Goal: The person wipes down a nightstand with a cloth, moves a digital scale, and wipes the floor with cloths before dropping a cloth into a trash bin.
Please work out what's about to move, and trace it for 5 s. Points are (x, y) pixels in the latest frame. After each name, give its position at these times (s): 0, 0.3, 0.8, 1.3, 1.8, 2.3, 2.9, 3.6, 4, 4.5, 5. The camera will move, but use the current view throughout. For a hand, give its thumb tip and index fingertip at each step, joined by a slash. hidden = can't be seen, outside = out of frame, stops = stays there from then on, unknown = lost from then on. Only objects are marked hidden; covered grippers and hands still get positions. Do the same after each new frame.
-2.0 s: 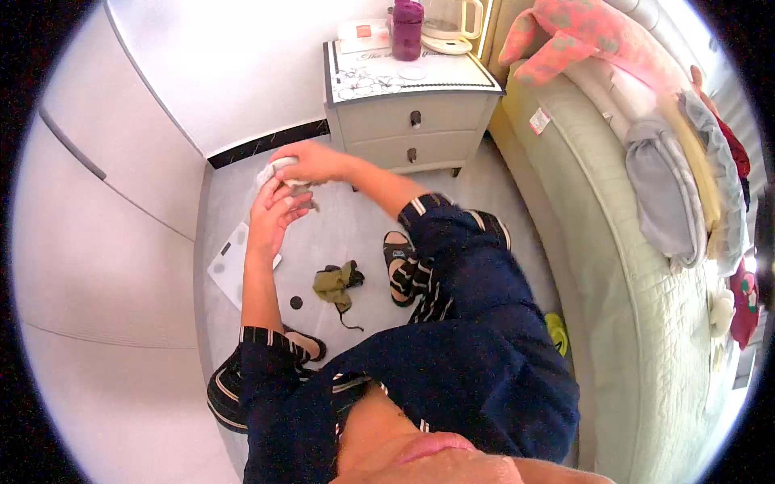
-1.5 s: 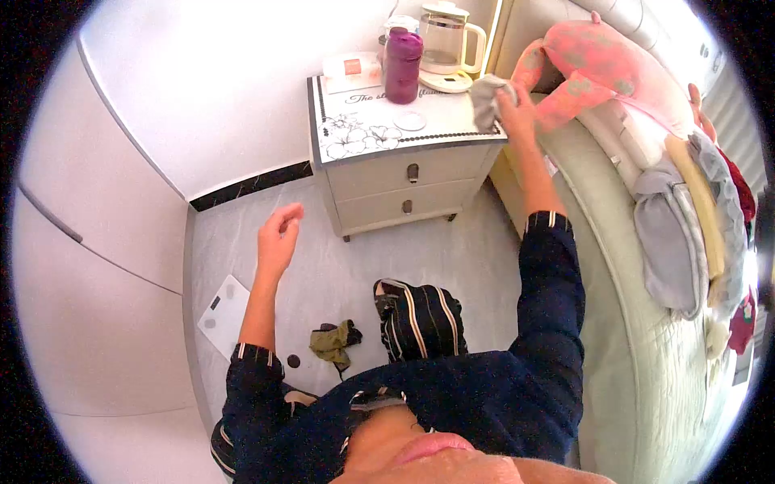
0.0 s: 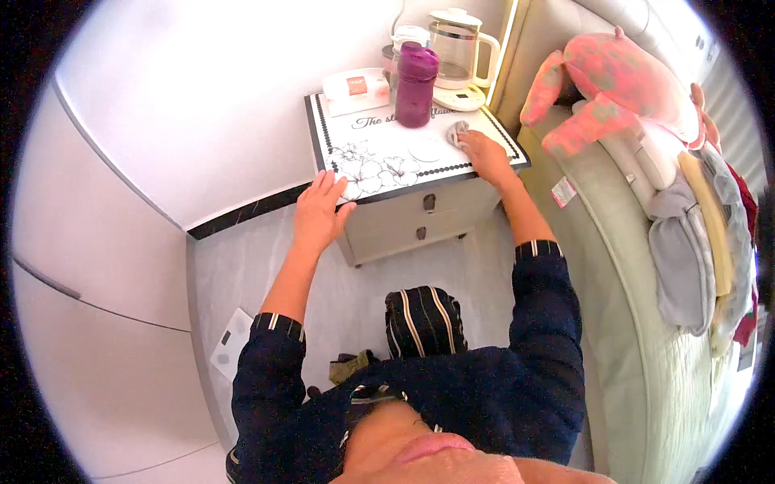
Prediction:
light grey cloth: (459, 134) (439, 174) (418, 130) (345, 144) (335, 135) (338, 173) (466, 133) (296, 202) (511, 138) (473, 159) (329, 223)
left hand: (349, 206)/(342, 178) (350, 206)/(342, 181) (351, 207)/(342, 181) (350, 209)/(336, 184) (349, 206)/(337, 182) (348, 211)/(334, 183) (332, 229)/(325, 200) (303, 232)/(296, 212) (333, 209)/(327, 184) (338, 210)/(332, 185) (319, 224)/(328, 187)
right hand: (467, 149)/(460, 137) (457, 185)/(447, 173) (430, 138)/(424, 129) (361, 149)/(352, 136) (347, 141)/(338, 135) (358, 189)/(341, 178) (475, 141)/(471, 126) (321, 211)/(305, 200) (518, 148)/(520, 134) (469, 179)/(476, 160) (345, 246)/(333, 235)

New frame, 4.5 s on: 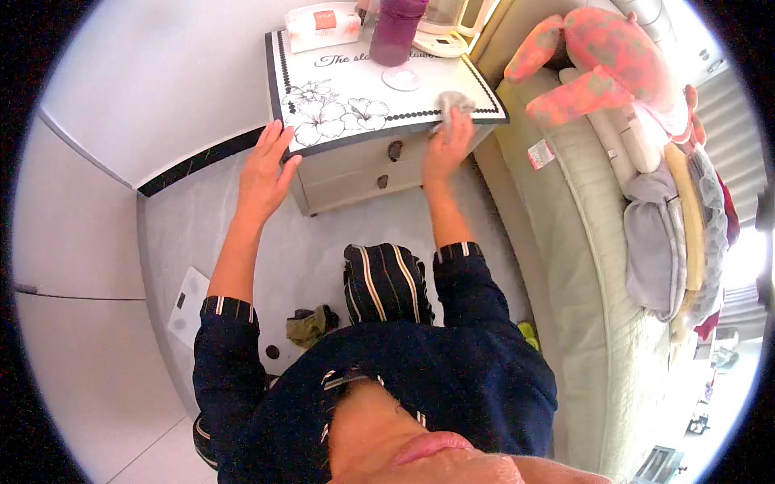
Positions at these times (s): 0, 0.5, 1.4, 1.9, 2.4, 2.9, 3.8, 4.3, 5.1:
light grey cloth: (451, 109) (285, 173) (334, 108) (279, 77) (306, 56) (265, 138) (316, 41) (248, 71) (269, 77)
white and pink tissue pack: (323, 25) (323, 25) (323, 25) (323, 25) (323, 25) (323, 25) (146, 199) (148, 207) (157, 174)
left hand: (295, 158)/(290, 130) (274, 174)/(285, 132) (277, 168)/(285, 132) (281, 168)/(283, 134) (279, 164)/(279, 133) (261, 57)/(244, 32) (141, 237)/(127, 225) (144, 250)/(130, 236) (151, 226)/(131, 210)
right hand: (444, 129)/(454, 110) (302, 198)/(289, 186) (346, 123)/(338, 107) (285, 85)/(282, 75) (308, 65)/(309, 55) (289, 134)/(266, 129) (321, 33)/(332, 33) (249, 71)/(240, 66) (273, 60)/(269, 51)

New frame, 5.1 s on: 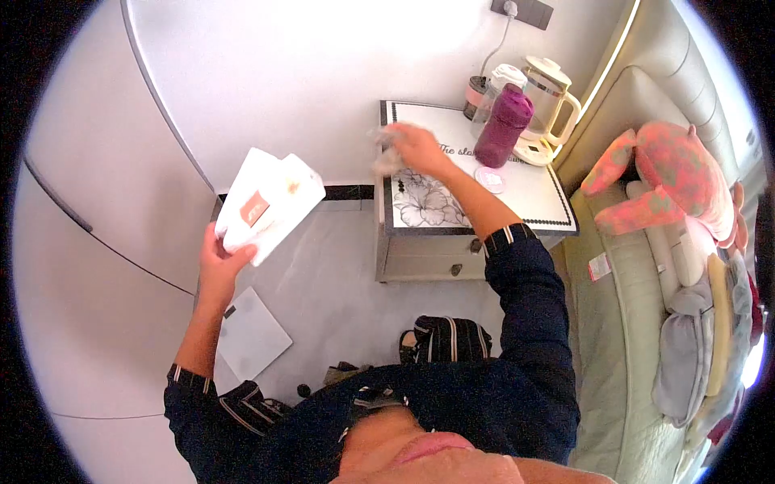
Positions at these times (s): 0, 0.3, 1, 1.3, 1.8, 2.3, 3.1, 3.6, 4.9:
light grey cloth: (386, 152) (429, 112) (333, 124) (352, 113) (372, 213) (445, 126) (464, 57) (361, 66) (437, 77)
white and pink tissue pack: (269, 203) (241, 234) (230, 254) (232, 249) (358, 125) (406, 119) stops
left hand: (253, 247)/(234, 224) (228, 274)/(213, 254) (220, 288)/(207, 271) (219, 284)/(205, 263) (346, 152)/(330, 141) (400, 167)/(388, 128) (232, 321)/(231, 305) (249, 315)/(250, 300) (250, 320)/(249, 301)
right hand: (394, 139)/(390, 128) (430, 97)/(442, 91) (338, 129)/(327, 125) (353, 105)/(353, 97) (380, 208)/(365, 202) (458, 118)/(454, 110) (461, 58)/(470, 62) (372, 59)/(368, 57) (446, 66)/(472, 65)

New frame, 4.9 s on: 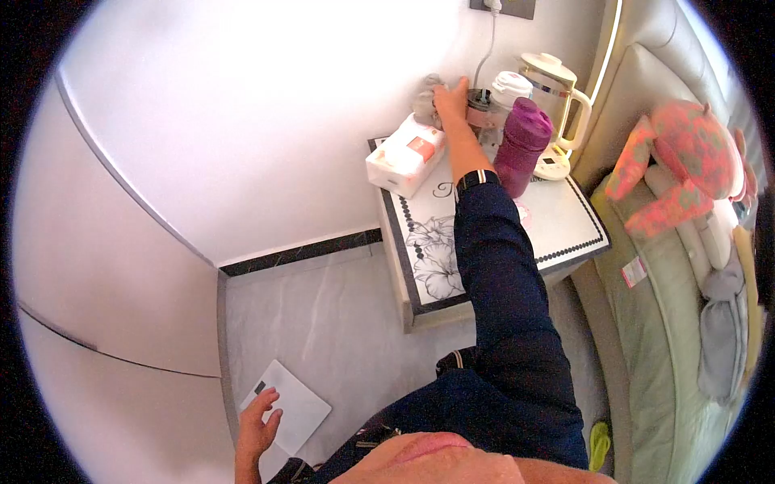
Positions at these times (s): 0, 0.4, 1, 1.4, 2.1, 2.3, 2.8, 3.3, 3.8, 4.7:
light grey cloth: (427, 100) (432, 99) (458, 187) (375, 318) (442, 359) (520, 327) (530, 296) (423, 329) (492, 324) (430, 307)
left hand: (281, 414)/(276, 396) (279, 416)/(275, 399) (284, 441)/(280, 425) (292, 468)/(290, 455) (283, 482)/(281, 471) (287, 482)/(285, 469) (290, 474)/(290, 461) (303, 469)/(303, 454) (300, 461)/(302, 445) (308, 471)/(309, 456)
right hand: (436, 86)/(464, 78) (436, 86)/(450, 84) (458, 176)/(461, 159) (401, 312)/(383, 302) (457, 358)/(444, 350) (520, 314)/(517, 308) (530, 290)/(535, 286) (417, 331)/(438, 323) (498, 319)/(500, 309) (425, 312)/(440, 298)

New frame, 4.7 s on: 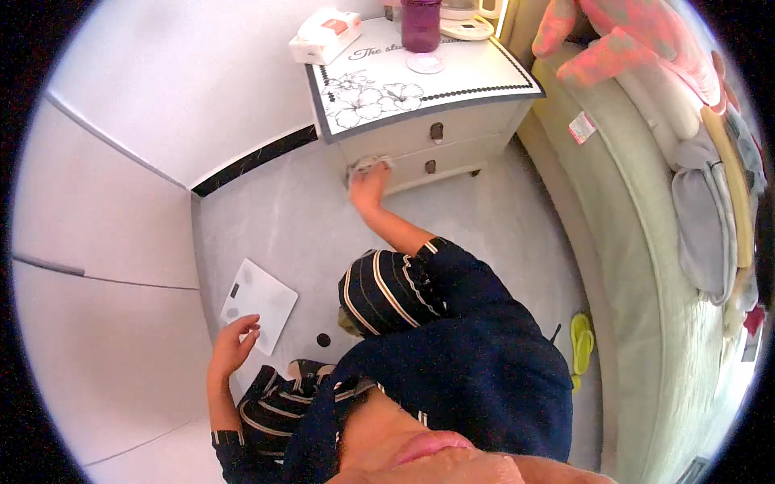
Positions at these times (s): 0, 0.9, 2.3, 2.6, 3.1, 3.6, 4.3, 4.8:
light grey cloth: (367, 167) (418, 128) (348, 208) (240, 181) (346, 163) (333, 116) (326, 158) (274, 235)
left hand: (255, 335)/(256, 318) (247, 337)/(245, 319) (251, 332)/(252, 317) (246, 331)/(246, 315) (245, 355)/(242, 342) (250, 364)/(247, 343) (252, 366)/(246, 358) (263, 371)/(247, 361)
right hand: (363, 173)/(376, 158) (406, 134)/(424, 118) (345, 213)/(345, 200) (267, 187)/(249, 183) (346, 183)/(348, 180) (317, 141)/(322, 137) (310, 171)/(310, 160) (285, 231)/(274, 228)

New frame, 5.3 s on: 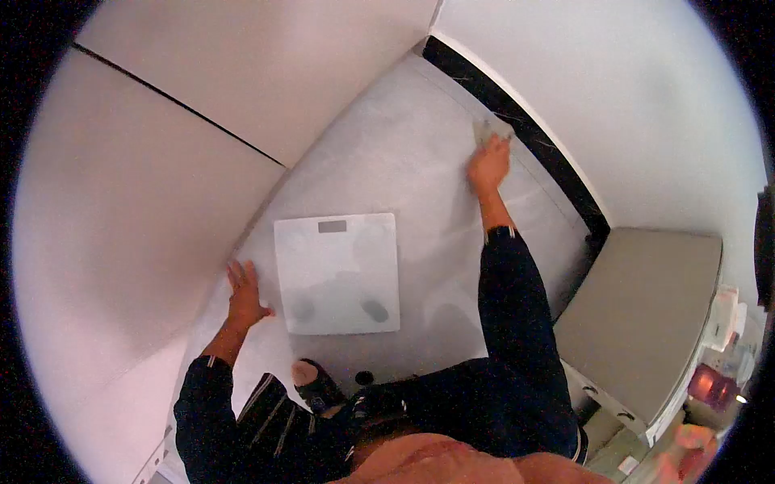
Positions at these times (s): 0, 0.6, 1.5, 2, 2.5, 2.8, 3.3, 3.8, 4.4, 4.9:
light grey cloth: (490, 132) (399, 63) (414, 335) (459, 332) (520, 266) (491, 213) (422, 319) (499, 168) (351, 245) (307, 204)
white digital scale: (337, 273) (337, 273) (337, 273) (337, 273) (337, 273) (337, 273) (336, 300) (320, 322) (278, 365) (272, 363)
left hand: (271, 314)/(247, 261) (267, 309)/(244, 258) (259, 310)/(250, 269) (272, 416)/(269, 403) (264, 412)/(261, 404) (260, 410)/(258, 404) (292, 314)/(290, 303) (280, 356)/(282, 340) (251, 400)/(257, 386) (254, 406)/(256, 391)
right hand: (481, 147)/(494, 134) (392, 66)/(408, 54) (427, 335)/(417, 335) (464, 345)/(464, 329) (519, 273)/(530, 262) (485, 229)/(497, 214) (435, 335)/(434, 317) (486, 182)/(502, 168) (375, 252)/(362, 239) (314, 223)/(309, 209)

